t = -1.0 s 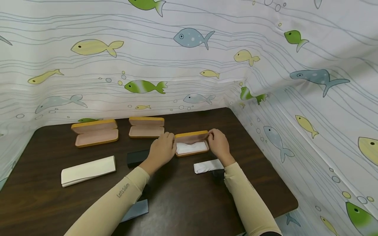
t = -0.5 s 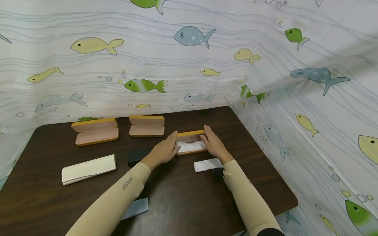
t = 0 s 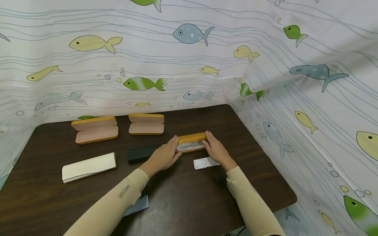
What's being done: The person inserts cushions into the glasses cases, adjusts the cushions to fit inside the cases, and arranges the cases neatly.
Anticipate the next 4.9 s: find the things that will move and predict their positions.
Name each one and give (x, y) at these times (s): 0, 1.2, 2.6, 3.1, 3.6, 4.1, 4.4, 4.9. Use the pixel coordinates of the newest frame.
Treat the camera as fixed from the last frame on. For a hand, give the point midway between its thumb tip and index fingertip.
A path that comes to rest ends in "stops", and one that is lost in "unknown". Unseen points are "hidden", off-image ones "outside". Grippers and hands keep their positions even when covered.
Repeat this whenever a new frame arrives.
folded white cloth: (206, 163) (206, 163) (209, 159) (206, 162) (200, 158) (186, 156) (177, 155) (162, 154)
left hand: (176, 146) (186, 162) (194, 161) (194, 162) (187, 157) (173, 155) (164, 153) (147, 152)
right hand: (202, 137) (220, 152) (217, 158) (214, 156) (209, 153) (194, 150) (185, 149) (171, 149)

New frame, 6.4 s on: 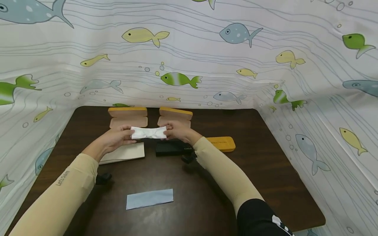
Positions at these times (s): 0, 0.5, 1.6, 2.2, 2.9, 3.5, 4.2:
folded white cloth: (149, 133) (134, 125) (127, 121) stops
left hand: (130, 129) (117, 121) (111, 117) (105, 115) (110, 125) (103, 107) (108, 115)
right hand: (157, 130) (143, 122) (135, 118) (139, 118) (142, 114) (140, 110) (139, 115)

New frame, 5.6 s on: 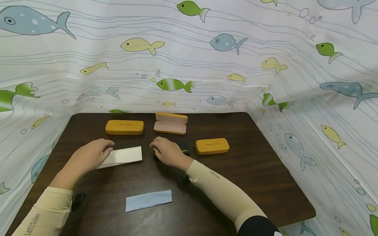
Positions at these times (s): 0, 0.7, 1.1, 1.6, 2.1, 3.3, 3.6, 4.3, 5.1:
folded light blue cloth: (149, 200) (150, 201) (151, 201) (151, 195) (156, 181) (170, 158) (171, 156) (172, 152) (172, 148)
left hand: (109, 149) (132, 197) (136, 205) (137, 200) (144, 181) (153, 153) (155, 152) (155, 147) (155, 142)
right hand: (147, 150) (162, 192) (165, 198) (165, 189) (165, 177) (180, 154) (181, 152) (182, 148) (183, 144)

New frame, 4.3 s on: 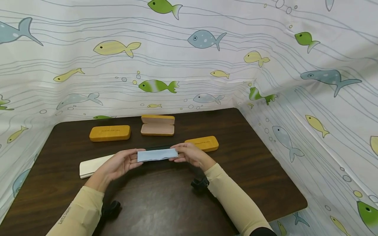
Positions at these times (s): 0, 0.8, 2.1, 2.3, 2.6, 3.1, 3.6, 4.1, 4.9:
folded light blue cloth: (158, 155) (157, 150) (156, 136) (155, 134) (155, 130) (156, 128) stops
left hand: (139, 151) (138, 145) (132, 131) (133, 128) (134, 124) (136, 122) (137, 121) (135, 119) (143, 113)
right hand: (168, 150) (169, 145) (167, 133) (166, 131) (164, 127) (165, 125) (166, 124) (168, 124) (168, 118)

